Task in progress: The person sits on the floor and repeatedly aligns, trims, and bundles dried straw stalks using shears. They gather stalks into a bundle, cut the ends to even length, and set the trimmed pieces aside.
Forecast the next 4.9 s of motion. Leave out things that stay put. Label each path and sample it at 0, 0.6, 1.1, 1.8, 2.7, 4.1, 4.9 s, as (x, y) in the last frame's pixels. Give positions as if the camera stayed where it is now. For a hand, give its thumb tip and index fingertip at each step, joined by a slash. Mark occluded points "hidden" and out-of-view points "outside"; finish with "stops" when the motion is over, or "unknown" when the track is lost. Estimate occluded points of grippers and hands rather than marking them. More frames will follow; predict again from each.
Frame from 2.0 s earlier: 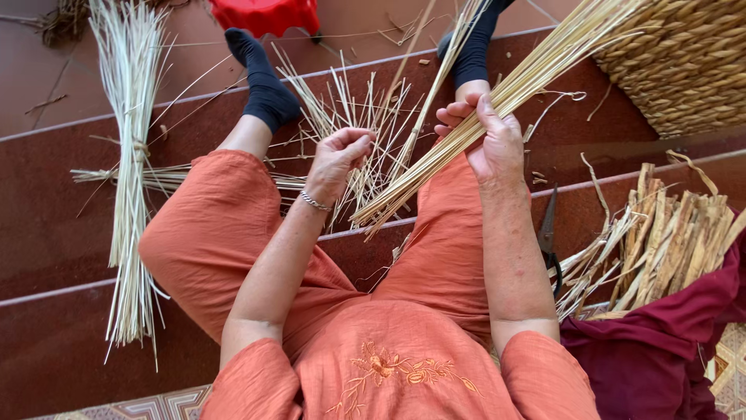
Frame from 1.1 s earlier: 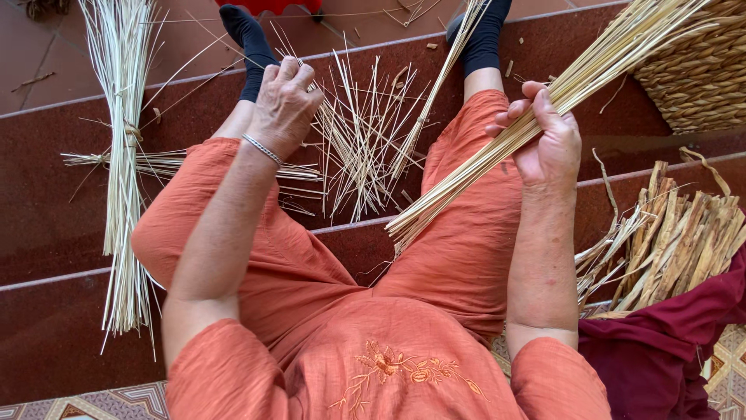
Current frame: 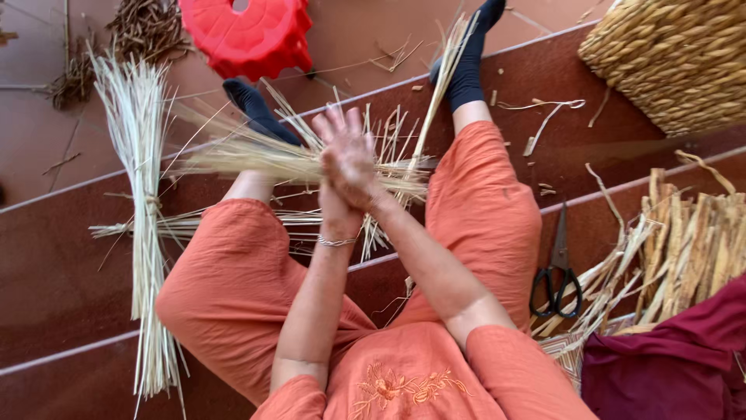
thick bundle of tan straw: (297, 163) (260, 200) (265, 192) (268, 196) (260, 134) (239, 165) (246, 163)
left hand: (313, 153)/(337, 130) (307, 193)/(304, 155) (289, 190)/(302, 148) (292, 196)/(297, 154) (283, 145)/(294, 134) (290, 179)/(311, 144) (297, 173)/(320, 141)
right hand: (320, 155)/(318, 115) (288, 182)/(287, 150) (298, 165)/(293, 138) (280, 189)/(283, 150) (349, 198)/(353, 182) (302, 185)/(309, 144) (313, 182)/(314, 144)

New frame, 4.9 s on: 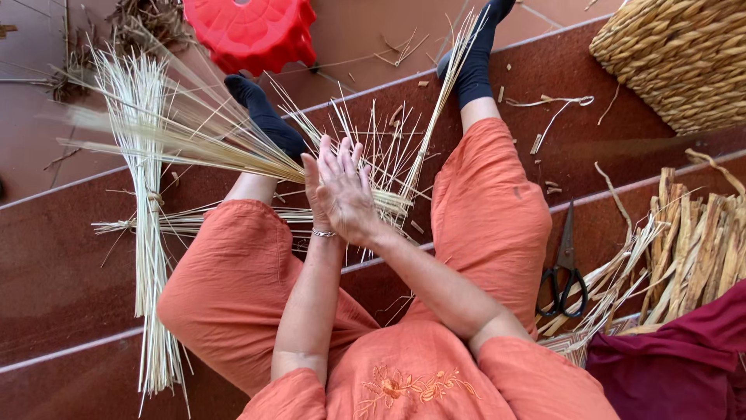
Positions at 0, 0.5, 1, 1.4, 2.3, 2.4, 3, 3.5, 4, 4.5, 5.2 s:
thick bundle of tan straw: (251, 161) (253, 162) (231, 139) (222, 107) (421, 73) (426, 84) (326, 150) (315, 139) (317, 122) (325, 127) (344, 114)
left hand: (303, 172)/(325, 138) (303, 158)/(325, 142) (317, 135)/(322, 124) (340, 137)/(328, 119) (409, 201)/(405, 196) (413, 209)/(407, 196) (287, 102)/(328, 57) (284, 111)/(309, 76) (290, 104)/(314, 76) (318, 95)/(285, 61) (363, 140)/(357, 116)
right hand: (319, 181)/(319, 142) (320, 171)/(316, 140) (437, 132)/(400, 136) (424, 146)/(383, 147) (441, 83)/(418, 30) (436, 68)/(425, 35) (307, 173)/(308, 105) (301, 108)/(285, 66) (317, 82)/(311, 43) (323, 129)/(317, 131) (309, 133)/(300, 115)

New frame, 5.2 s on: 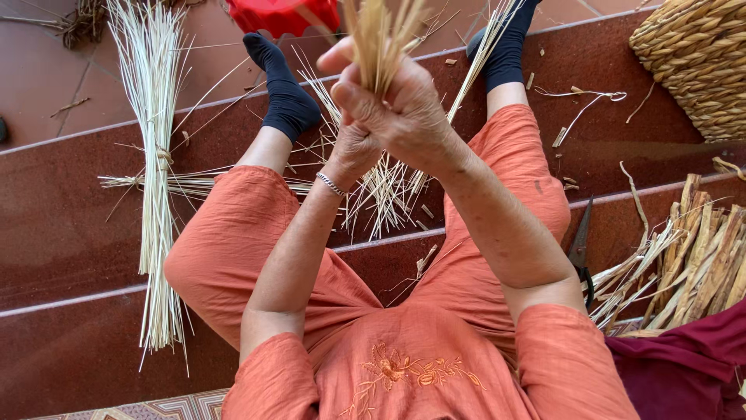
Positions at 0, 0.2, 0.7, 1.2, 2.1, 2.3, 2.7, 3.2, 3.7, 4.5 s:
thick bundle of tan straw: (375, 82) (363, 98) (261, 67) (437, 83) (431, 89) (430, 91) (437, 81) (422, 101) (389, 134) (362, 140)
left hand: (389, 113)/(385, 88) (390, 110)/(386, 96) (332, 84)/(348, 94) (349, 121)/(342, 114) (365, 150)/(364, 148) (381, 152)/(379, 149) (387, 172)/(384, 160) (403, 185)/(396, 176) (380, 163)/(391, 147) (391, 183)/(407, 164)
right hand: (344, 95)/(334, 76) (336, 124)/(332, 109) (366, 144)/(389, 72) (436, 129)/(422, 130) (425, 138)/(418, 131) (420, 143)/(414, 133) (416, 161)/(406, 151) (408, 185)/(400, 183) (405, 202)/(386, 203) (396, 209)/(374, 215)

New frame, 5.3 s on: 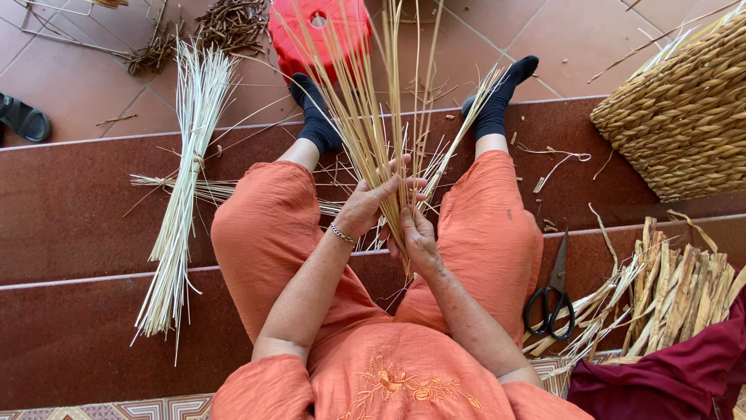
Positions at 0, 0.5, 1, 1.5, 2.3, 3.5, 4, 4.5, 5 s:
thick bundle of tan straw: (379, 152) (330, 119) (324, 104) (358, 92) (412, 80) (429, 112) (464, 106) (436, 131) (366, 141)
long curly pale tying strip: (565, 156) (565, 156) (565, 156) (565, 156) (565, 156) (549, 167) (525, 127) (424, 174) (391, 188)
left hand: (393, 175)/(406, 157) (366, 134)/(376, 124) (389, 154)/(398, 148) (391, 146)/(397, 143) (374, 122)/(388, 129) (398, 154)/(410, 156) (427, 153)/(439, 154) (408, 164)/(422, 168) (346, 159)/(365, 172)
right hand: (405, 208)/(388, 211) (458, 187)/(419, 189) (439, 191)/(405, 190) (393, 204)/(396, 190) (489, 156)/(481, 146) (552, 183)/(550, 178) (543, 136)/(546, 123) (427, 174)/(432, 152) (412, 199)/(412, 197)

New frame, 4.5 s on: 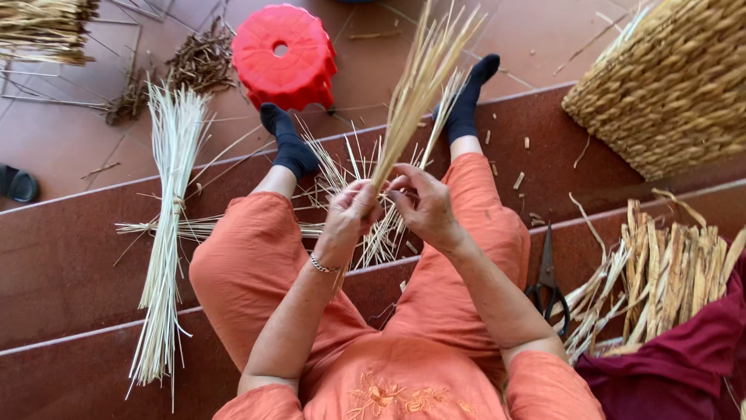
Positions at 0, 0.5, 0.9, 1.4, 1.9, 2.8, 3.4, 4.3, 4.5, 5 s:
thick bundle of tan straw: (390, 152) (322, 172) (288, 155) (300, 155) (299, 157) (168, 271) (247, 340) (228, 372) stops
thin tied bundle of straw: (434, 140) (434, 140) (434, 140) (434, 140) (434, 140) (434, 140) (434, 140) (434, 140) (436, 136) (403, 129)
long curly pale tying strip: (390, 192) (362, 208) (381, 195) (376, 203) (423, 192) (514, 199) (486, 186) (529, 137) (555, 122) (550, 110)
left hand: (372, 185)/(388, 187) (313, 188)/(334, 197) (281, 174)/(305, 181) (297, 171)/(319, 175) (288, 172)/(304, 159) (185, 340)/(195, 334) (264, 357)/(233, 363) (420, 172)/(415, 175) (438, 162)/(422, 157) (408, 159)/(410, 155)
right hand: (393, 192)/(394, 169) (386, 216)/(386, 214) (417, 206)/(410, 207) (403, 218)/(400, 209) (445, 200)/(438, 202) (509, 167)/(503, 169) (491, 172)/(486, 176) (532, 158)/(533, 151) (558, 150)/(558, 146) (530, 141)/(542, 132)

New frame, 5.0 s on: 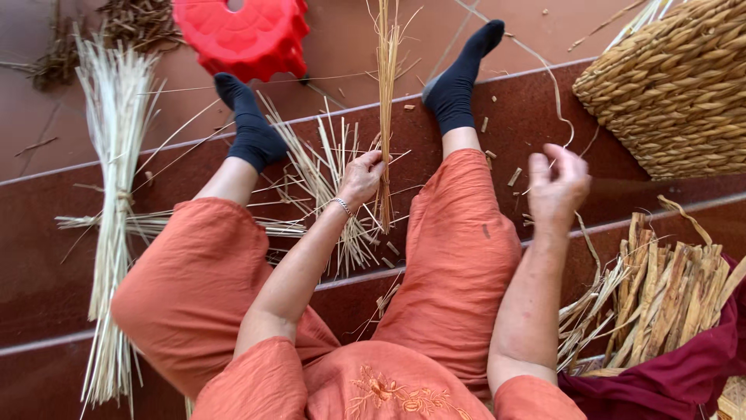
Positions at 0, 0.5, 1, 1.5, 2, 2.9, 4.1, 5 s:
thin tied bundle of straw: (386, 117) (368, 125) (424, 145) (345, 134) (339, 146) (371, 143) (331, 152) (350, 148)
long curly pale tying strip: (562, 117) (561, 134) stops
single straw stalk: hidden hidden hidden hidden (255, 114) outside (166, 85) (115, 102)
left hand: (390, 157)/(392, 151) (364, 188)/(357, 161) (350, 223)/(345, 217) (327, 146)/(324, 136) (288, 138)/(293, 139) (32, 171)/(40, 157) (248, 137)/(251, 140) (193, 139)/(202, 135)
right hand: (533, 149)/(549, 138) (357, 192)/(351, 177) (396, 182)/(393, 181) (350, 213)/(353, 210) (350, 215)/(353, 208) (371, 188)/(364, 186) (357, 213)/(357, 205) (370, 200)/(365, 195)

